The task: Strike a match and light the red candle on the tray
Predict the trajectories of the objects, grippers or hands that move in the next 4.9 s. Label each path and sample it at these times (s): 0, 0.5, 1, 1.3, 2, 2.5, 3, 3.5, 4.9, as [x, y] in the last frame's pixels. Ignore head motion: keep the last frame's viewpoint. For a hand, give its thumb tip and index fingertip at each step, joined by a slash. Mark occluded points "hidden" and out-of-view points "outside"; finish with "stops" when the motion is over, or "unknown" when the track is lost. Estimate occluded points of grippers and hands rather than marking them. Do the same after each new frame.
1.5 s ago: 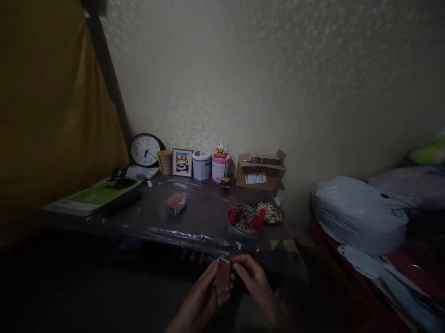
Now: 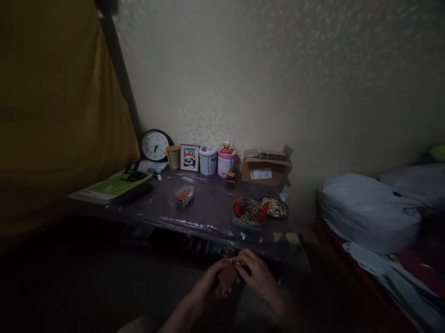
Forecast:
small brown matchbox: [228, 275] [229, 278] [229, 276] [228, 273] [227, 273] [230, 269] [228, 265] [231, 268] [224, 271]
wooden matchstick: hidden hidden hidden [239, 256] [262, 242] [287, 215] hidden hidden hidden
left hand: [228, 262]/[237, 261] [228, 265]/[235, 261] [228, 266]/[234, 259] [226, 263]/[234, 255] [226, 261]/[233, 253] [228, 259]/[232, 251] [224, 258]/[228, 247] [227, 259]/[232, 247] [221, 257]/[231, 252]
right hand: [239, 266]/[235, 268] [240, 268]/[239, 272] [242, 268]/[239, 270] [240, 259]/[238, 256] [265, 241]/[266, 243] [287, 216]/[286, 215] [234, 278]/[229, 261] [243, 258]/[237, 257] [240, 259]/[244, 262]

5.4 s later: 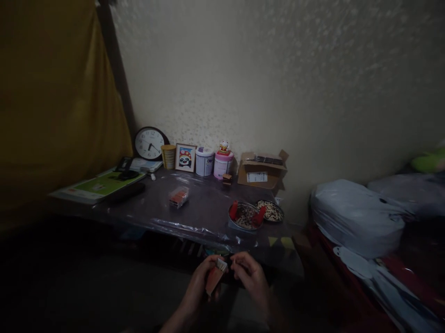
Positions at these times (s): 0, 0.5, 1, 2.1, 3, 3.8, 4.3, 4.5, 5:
small brown matchbox: [216, 277] [215, 279] [213, 272] [224, 260] [223, 262] [221, 260] [219, 257] stops
wooden matchstick: [234, 262] [221, 267] hidden hidden hidden [233, 251] [230, 251] stops
left hand: [214, 261]/[223, 262] [217, 263]/[223, 264] [217, 260]/[216, 262] [224, 262]/[225, 254] [223, 262]/[222, 256] [219, 257]/[221, 254] [218, 255]/[221, 254] stops
right hand: [232, 264]/[231, 263] [226, 267]/[224, 272] [212, 290]/[211, 295] [233, 262]/[232, 265] [235, 260]/[234, 261] [240, 250]/[238, 250] [236, 254]/[233, 252] stops

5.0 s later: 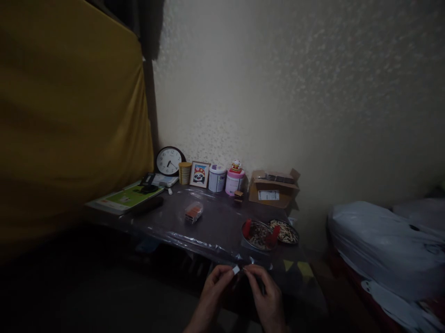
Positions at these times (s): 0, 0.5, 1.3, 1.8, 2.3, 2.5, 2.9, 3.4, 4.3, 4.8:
small brown matchbox: [232, 275] [232, 275] [231, 274] [230, 274] [232, 275] [231, 275] [230, 273] [227, 272] [224, 267] [223, 266]
wooden matchstick: [242, 269] [242, 268] [248, 265] [254, 261] [244, 269] [250, 270] [257, 260] [265, 255] [260, 244] [257, 229]
left hand: [232, 272]/[234, 274] [231, 270]/[232, 271] [228, 271]/[232, 271] [228, 270]/[231, 270] [230, 272]/[233, 273] [229, 271]/[232, 272] [228, 272]/[232, 271] [226, 268]/[230, 267] [225, 264]/[224, 268] [223, 264]/[225, 268]
right hand: [250, 274]/[247, 273] [250, 274]/[245, 272] [254, 271]/[251, 272] [258, 266]/[253, 265] [250, 272]/[248, 273] [253, 278]/[249, 275] [264, 261]/[261, 263] [274, 259]/[269, 262] [267, 246]/[264, 248] [263, 232]/[261, 232]

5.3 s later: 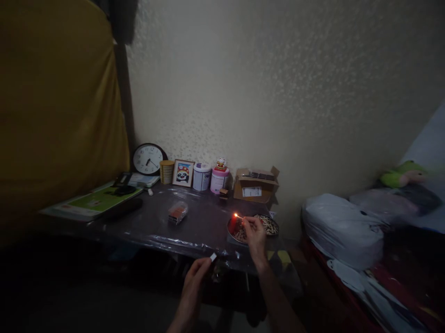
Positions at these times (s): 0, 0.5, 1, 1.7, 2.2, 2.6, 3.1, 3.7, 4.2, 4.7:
wooden matchstick: [240, 217] [238, 215] [238, 216] [239, 215] [239, 215] [239, 215] [239, 216] [240, 216] [282, 223] [287, 237]
right hand: [245, 220]/[244, 221] [243, 218]/[243, 219] [242, 218]/[242, 220] [242, 217]/[242, 218] [243, 217]/[243, 218] [242, 217]/[242, 219] [242, 218]/[242, 219] [244, 218]/[244, 220] [292, 227]/[293, 230] [289, 237]/[290, 239]

